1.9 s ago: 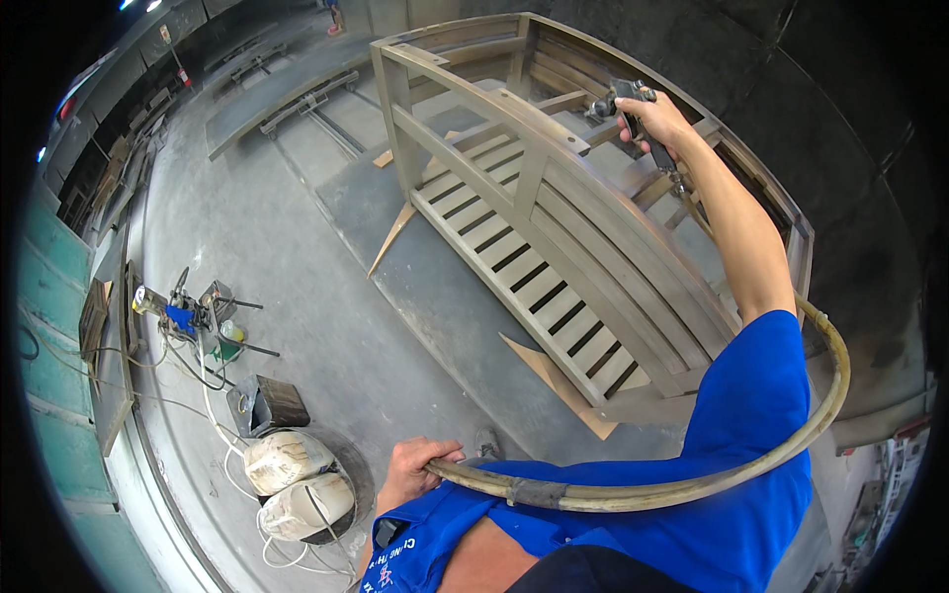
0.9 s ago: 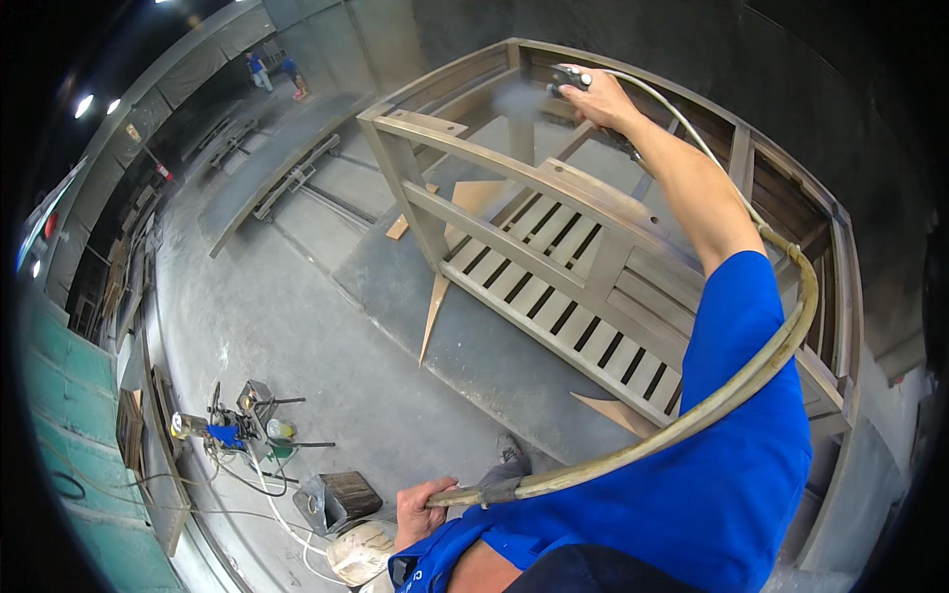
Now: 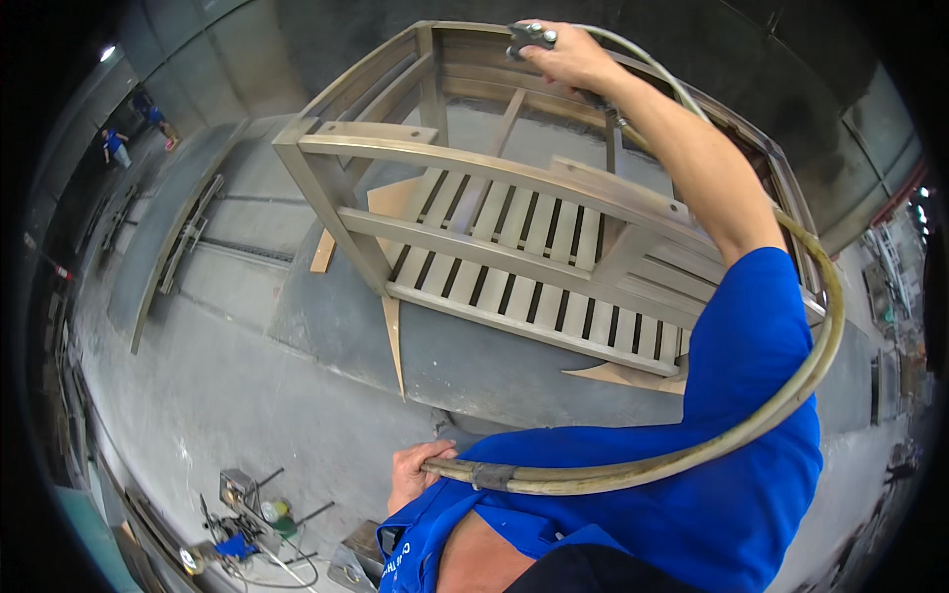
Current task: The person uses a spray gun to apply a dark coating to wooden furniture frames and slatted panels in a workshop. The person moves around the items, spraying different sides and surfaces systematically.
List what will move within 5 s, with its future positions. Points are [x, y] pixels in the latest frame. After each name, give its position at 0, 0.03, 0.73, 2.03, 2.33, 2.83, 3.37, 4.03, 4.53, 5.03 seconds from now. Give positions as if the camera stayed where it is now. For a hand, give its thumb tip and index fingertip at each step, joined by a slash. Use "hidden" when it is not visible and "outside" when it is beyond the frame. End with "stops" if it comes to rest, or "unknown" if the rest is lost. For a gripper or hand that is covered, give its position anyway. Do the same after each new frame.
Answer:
dark metal spray gun: [532, 39] [518, 40] [607, 16] [695, 35] [878, 288] [714, 585] [807, 548] [909, 281] hidden [895, 236]
yellowish spray hose bundle: [638, 473] [630, 472] [498, 553] [451, 575] [445, 590] outside outside [805, 536] [813, 546] [830, 508]
left hand: [460, 457]/[457, 450] [447, 453]/[445, 446] [363, 416]/[362, 408] [361, 410]/[364, 403] [389, 416]/[396, 412] [523, 473]/[555, 471] [785, 558]/outside [744, 491]/[755, 481] [783, 519]/[784, 502] [780, 514]/[776, 490]
right hand: [532, 51]/[523, 29] [515, 51]/[506, 30] [594, 26]/[598, 7] [683, 39]/[693, 16] [859, 269]/[872, 250] [715, 580]/[715, 578] [804, 554]/[820, 543] [899, 243]/[892, 208] unknown

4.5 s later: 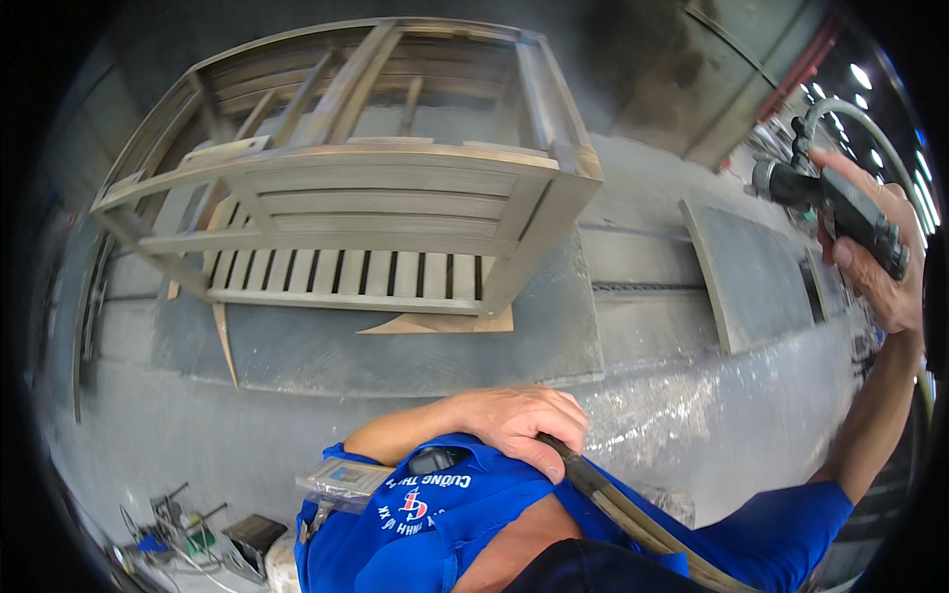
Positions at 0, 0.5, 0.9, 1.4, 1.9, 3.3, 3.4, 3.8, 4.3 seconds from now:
dark metal spray gun: [838, 205] outside outside outside [603, 21] [184, 12] [166, 26] [102, 92] [215, 2]
yellowish spray hose bundle: [652, 537] [684, 466] [650, 443] [654, 418] [657, 443] [418, 323] [424, 326] [484, 317] [586, 293]
left hand: [550, 490]/[568, 460] [530, 484]/[533, 441] [500, 487]/[503, 439] [490, 444]/[485, 437] [460, 429]/[453, 433] [344, 494]/[346, 497] [345, 491]/[347, 495] [374, 462]/[371, 466] [472, 456]/[461, 446]
right hand: [821, 229]/[800, 126] [586, 7]/outside outside outside [601, 3]/[601, 4] [174, 26]/[180, 17] [156, 40]/[163, 33] [94, 103]/[87, 103] [186, 10]/[152, 13]

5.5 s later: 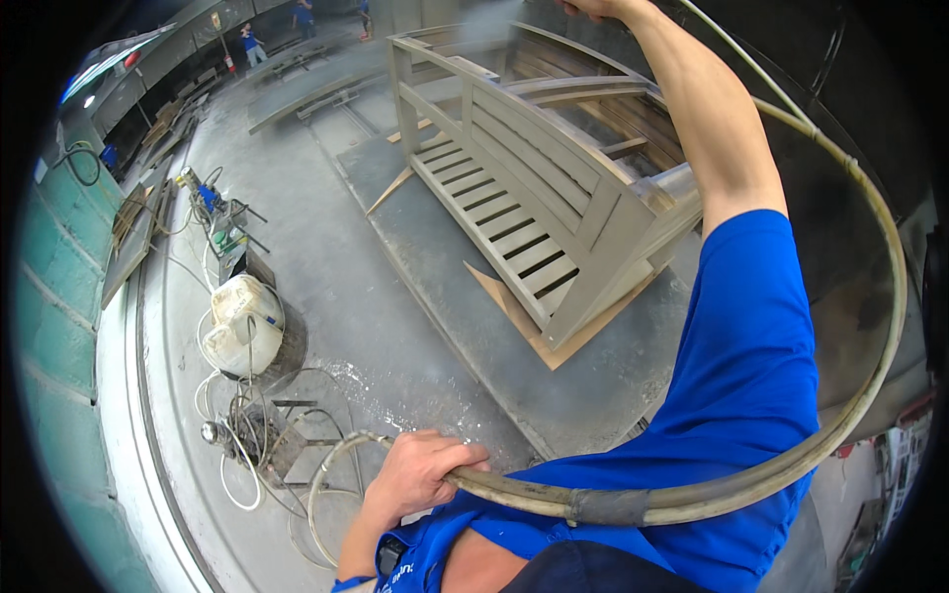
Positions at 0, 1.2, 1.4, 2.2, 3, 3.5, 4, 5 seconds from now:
dark metal spray gun: hidden [848, 187] [849, 173] hidden [291, 551] [267, 579] outside outside
yellowish spray hose bundle: [697, 501] [696, 571] [688, 575] outside outside outside hidden hidden
left hand: [478, 477]/[487, 458] [682, 515]/[681, 506] [675, 521]/[672, 513] outside outside unknown
right hand: outside [859, 193]/[841, 158] [848, 156]/[844, 154] [886, 127]/[878, 127] [265, 570]/[233, 537] [256, 590]/[236, 568] outside outside

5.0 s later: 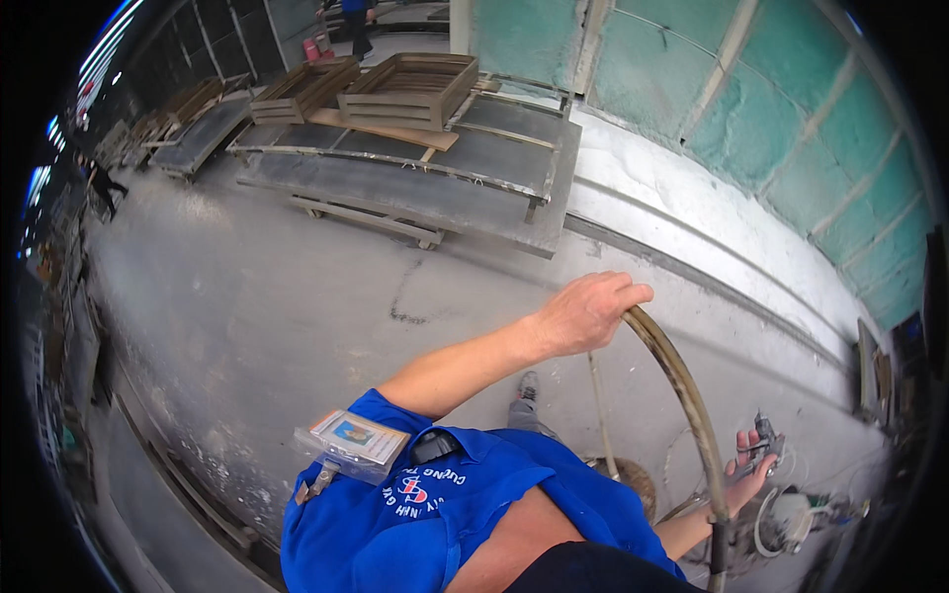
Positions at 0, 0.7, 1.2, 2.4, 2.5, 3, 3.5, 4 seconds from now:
dark metal spray gun: [761, 448] [700, 250] [594, 95] [541, 78] [543, 69] [538, 68] [544, 65] [534, 101]
yellowish spray hose bundle: [700, 423] [636, 312] [640, 249] [662, 154] [659, 152] [659, 147] [652, 148] [648, 143]
left hand: [609, 306]/[641, 297] [529, 248]/[535, 241] [531, 205]/[530, 207] [603, 165]/[603, 167] [603, 164]/[603, 166] [601, 159]/[600, 161] stops
right hand: [776, 453]/[773, 433] [712, 241]/[703, 242] [588, 93]/[588, 87] [542, 80]/[531, 71] [541, 71]/[533, 62] [538, 71]/[530, 60] [542, 67]/[539, 60] [538, 103]/[524, 96]

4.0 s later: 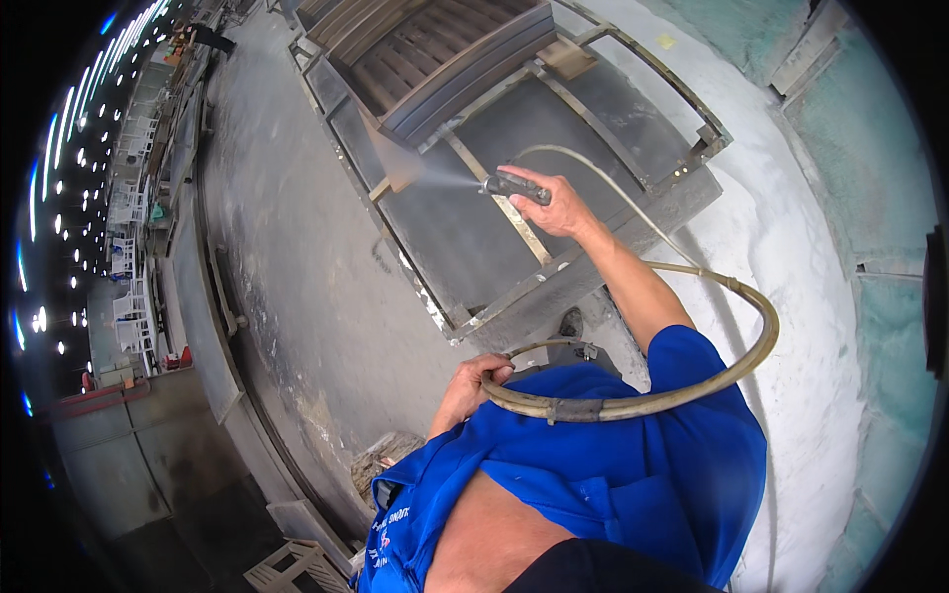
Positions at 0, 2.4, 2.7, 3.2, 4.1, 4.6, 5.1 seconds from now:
dark metal spray gun: [516, 187] outside outside outside outside outside outside
yellowish spray hose bundle: [645, 403] [756, 77] [786, 88] [782, 88] [749, 86] [739, 124] [735, 87]
left hand: [508, 370]/[509, 366] [746, 158]/[740, 153] [747, 156]/[742, 149] [744, 150]/[740, 149] [721, 210]/[713, 197] [696, 275]/[692, 267] [713, 221]/[708, 221]
right hand: [516, 197]/[503, 166] outside outside outside outside outside outside

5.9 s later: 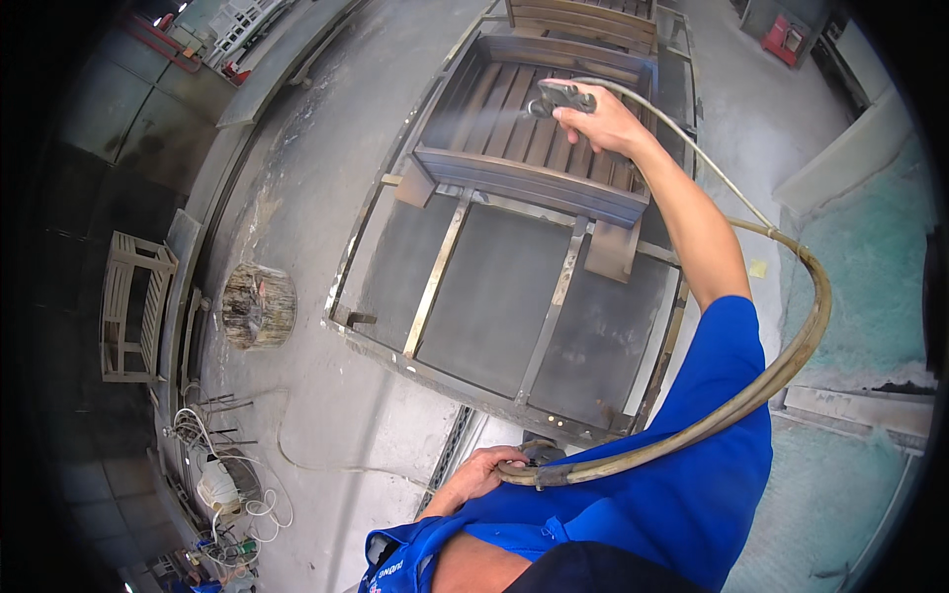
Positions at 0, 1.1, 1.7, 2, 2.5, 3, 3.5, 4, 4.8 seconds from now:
dark metal spray gun: [562, 99] [523, 37] [528, 62] [554, 49] [521, 197] [389, 304] [287, 293] [244, 257] [535, 29]
yellowish spray hose bundle: [697, 430] [697, 407] [744, 451] [675, 474] [306, 529] [228, 399] [180, 262] [214, 190] [305, 90]
left hand: [522, 466]/[525, 459] [500, 457]/[504, 449] [516, 449]/[524, 439] [458, 436]/[467, 425] [275, 395]/[280, 387] [236, 304]/[238, 304] [213, 188]/[215, 189] [264, 112]/[265, 112] [360, 35]/[359, 38]
right hand: [556, 110]/[541, 82] [517, 46]/[515, 26] [526, 73]/[508, 55] [549, 63]/[535, 37] [489, 190]/[530, 163] [381, 293]/[403, 291] [280, 283]/[300, 288] [242, 239]/[252, 258] [527, 23]/[555, 25]

